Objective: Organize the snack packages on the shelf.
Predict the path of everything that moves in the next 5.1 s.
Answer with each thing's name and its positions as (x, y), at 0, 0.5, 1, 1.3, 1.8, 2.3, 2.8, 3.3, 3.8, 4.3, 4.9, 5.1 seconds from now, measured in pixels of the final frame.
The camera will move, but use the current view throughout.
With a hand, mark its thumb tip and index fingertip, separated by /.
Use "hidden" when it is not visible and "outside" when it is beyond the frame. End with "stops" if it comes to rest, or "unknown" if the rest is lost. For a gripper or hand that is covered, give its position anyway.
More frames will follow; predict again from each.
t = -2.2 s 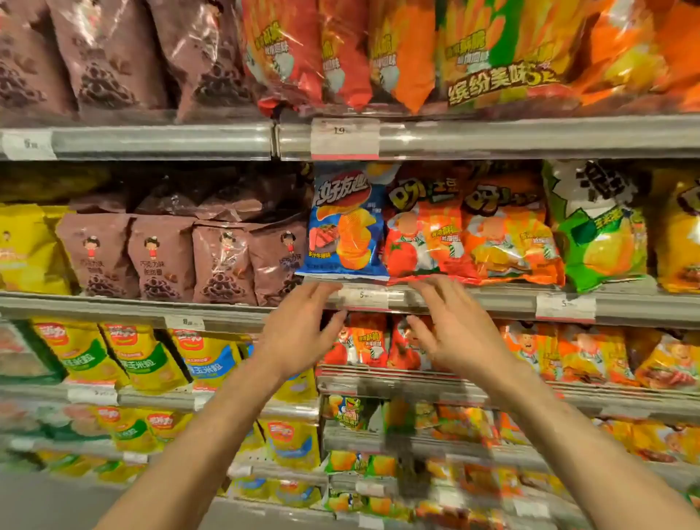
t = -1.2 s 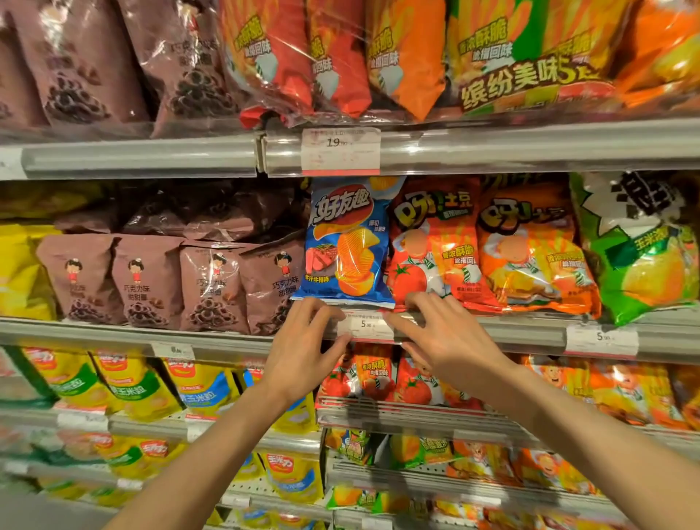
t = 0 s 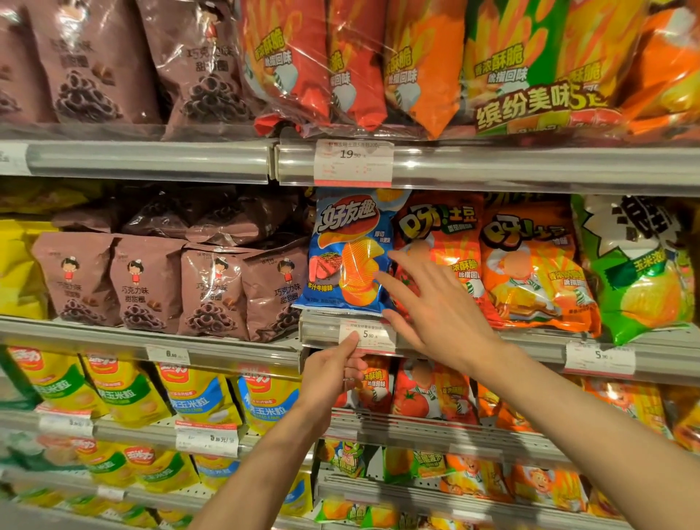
left hand: (358, 332)/(367, 356) (359, 334)/(369, 359) (378, 339)/(385, 366) (376, 337)/(383, 364) (375, 336)/(384, 374) (395, 395)/(390, 377) (524, 425)/(515, 407) (583, 361)/(584, 378) (596, 354)/(623, 377) (598, 348)/(617, 369) stops
right hand: (390, 310)/(385, 271) (378, 304)/(372, 276) (441, 305)/(451, 256) (438, 307)/(445, 262) (438, 307)/(448, 262) (478, 416)/(497, 367) (655, 461)/(666, 423) (695, 369)/(695, 344) (650, 364)/(649, 335) (624, 312)/(607, 280) (591, 316)/(568, 286) (599, 313)/(575, 282)

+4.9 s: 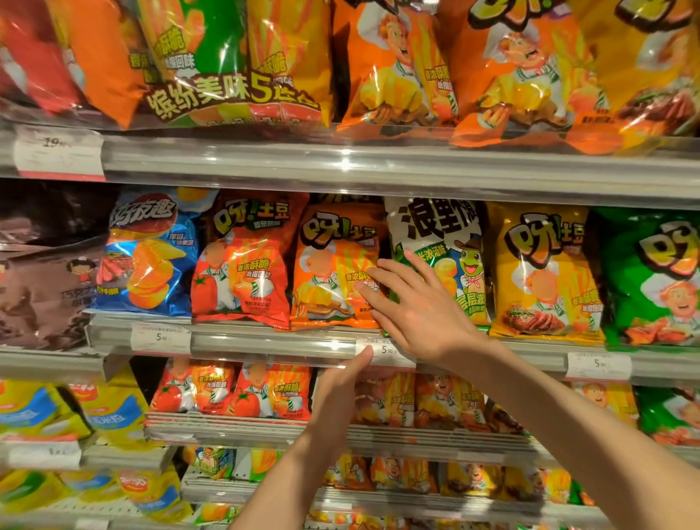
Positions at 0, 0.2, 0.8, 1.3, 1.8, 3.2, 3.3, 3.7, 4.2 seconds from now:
left hand: (371, 344)/(393, 365) (371, 344)/(396, 365) (383, 350)/(397, 371) (386, 346)/(390, 380) (387, 347)/(383, 381) (566, 423)/(554, 407) (581, 411)/(568, 400) (579, 360)/(586, 375) (587, 353)/(597, 376)
right hand: (376, 312)/(363, 283) (377, 310)/(366, 279) (424, 316)/(446, 258) (424, 317)/(438, 264) (423, 319)/(441, 264) (669, 435)/(660, 399) (684, 423)/(683, 390) (649, 392)/(641, 362) (640, 379)/(631, 350)

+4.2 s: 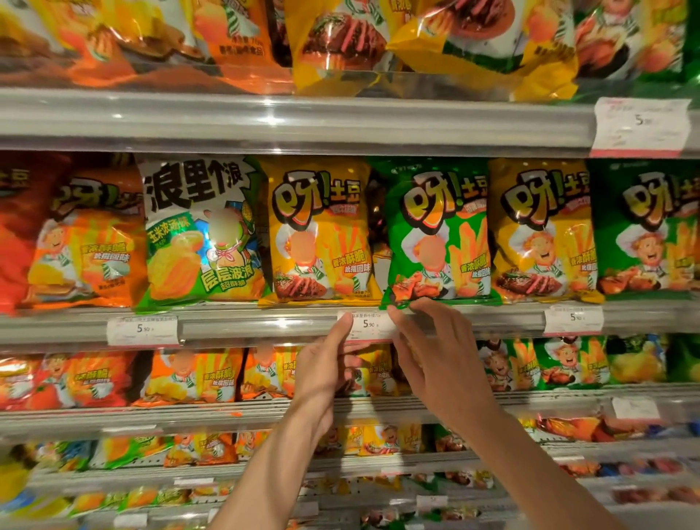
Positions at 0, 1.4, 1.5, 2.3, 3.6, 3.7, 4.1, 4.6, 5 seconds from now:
left hand: (352, 315)/(367, 337) (372, 322)/(383, 346) (372, 322)/(384, 346) (384, 358)/(382, 355) (569, 349)/(565, 360) (565, 337)/(561, 348) (560, 319)/(569, 329) (558, 317)/(563, 330) (558, 317)/(571, 332)
right hand: (403, 337)/(399, 309) (441, 291)/(475, 234) (438, 285)/(470, 234) (447, 346)/(477, 304) (674, 354)/(665, 327) (663, 351)/(663, 322) (616, 353)/(611, 308) (596, 289)/(594, 247) (574, 282)/(568, 235)

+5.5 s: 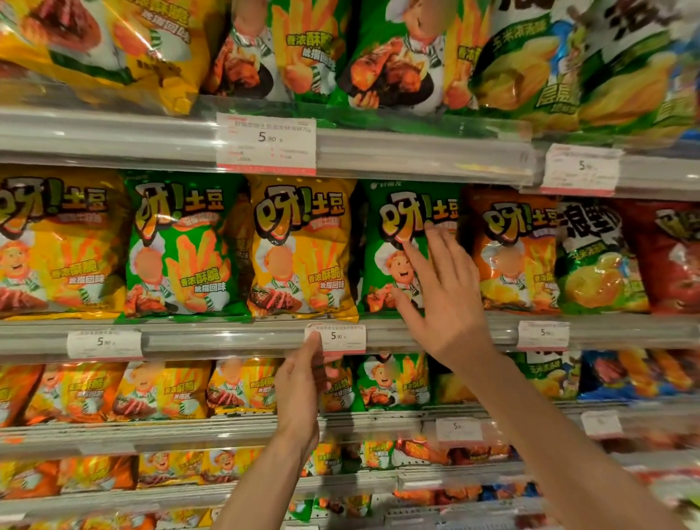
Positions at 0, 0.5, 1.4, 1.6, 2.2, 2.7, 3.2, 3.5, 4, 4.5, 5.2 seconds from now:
left hand: (318, 336)/(336, 344) (349, 336)/(359, 360) (338, 358)/(345, 373) (355, 396)/(351, 387) (504, 407)/(486, 388) (560, 367)/(556, 369) (530, 331)/(544, 353) (529, 332)/(535, 347) (529, 331)/(533, 348) (538, 334)/(545, 345) (535, 334)/(537, 348)
right hand: (399, 283)/(413, 243) (399, 292)/(420, 251) (404, 366)/(441, 320) (409, 398)/(444, 345) (569, 412)/(553, 379) (638, 385)/(636, 351) (587, 360)/(586, 329) (570, 310)/(569, 276) (547, 300)/(543, 264) (600, 296)/(615, 259) (598, 317)/(621, 276)

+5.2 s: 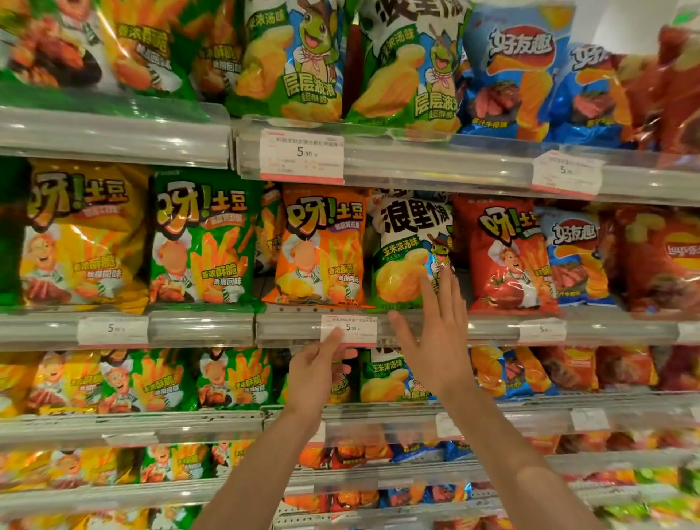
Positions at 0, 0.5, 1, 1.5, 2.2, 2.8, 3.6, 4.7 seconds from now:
left hand: (337, 329)/(349, 343) (369, 374)/(355, 346) (505, 381)/(472, 352) (574, 370)/(553, 353) (532, 329)/(533, 346) (528, 328)/(531, 347) (536, 331)/(535, 347) (540, 349)/(531, 342)
right hand: (395, 311)/(426, 271) (414, 392)/(436, 348) (554, 396)/(556, 365) (673, 389)/(664, 360) (558, 298)/(552, 261) (538, 295)/(541, 247) (582, 293)/(589, 262) (601, 336)/(609, 300)

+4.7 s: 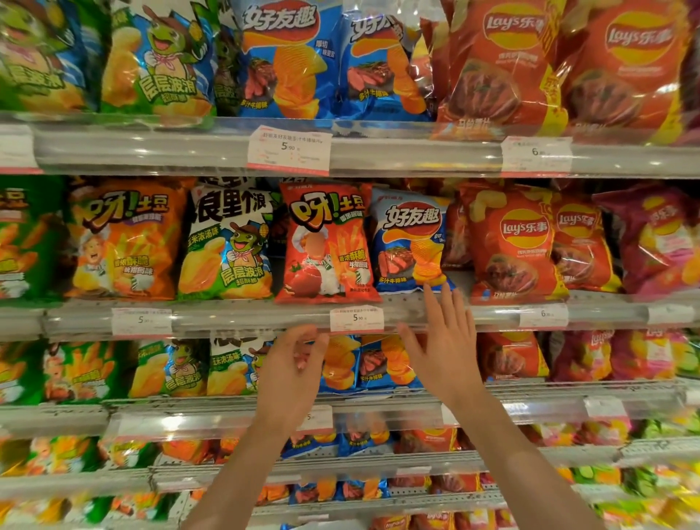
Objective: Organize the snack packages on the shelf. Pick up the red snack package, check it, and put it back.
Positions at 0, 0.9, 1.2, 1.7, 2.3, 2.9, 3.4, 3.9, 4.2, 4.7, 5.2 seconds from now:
red tomato-flavor potato snack bag: (327, 243) (330, 242) (332, 234) (369, 314) (312, 353) outside outside outside outside outside outside
left hand: (323, 336)/(323, 330) (313, 250)/(305, 215) (317, 232)/(300, 194) (340, 318)/(326, 282) (278, 363)/(270, 334) outside outside outside outside outside outside
right hand: (401, 322)/(428, 285) (343, 256)/(360, 219) (348, 237)/(368, 199) (403, 329)/(399, 298) (344, 365)/(347, 332) outside outside outside outside outside outside

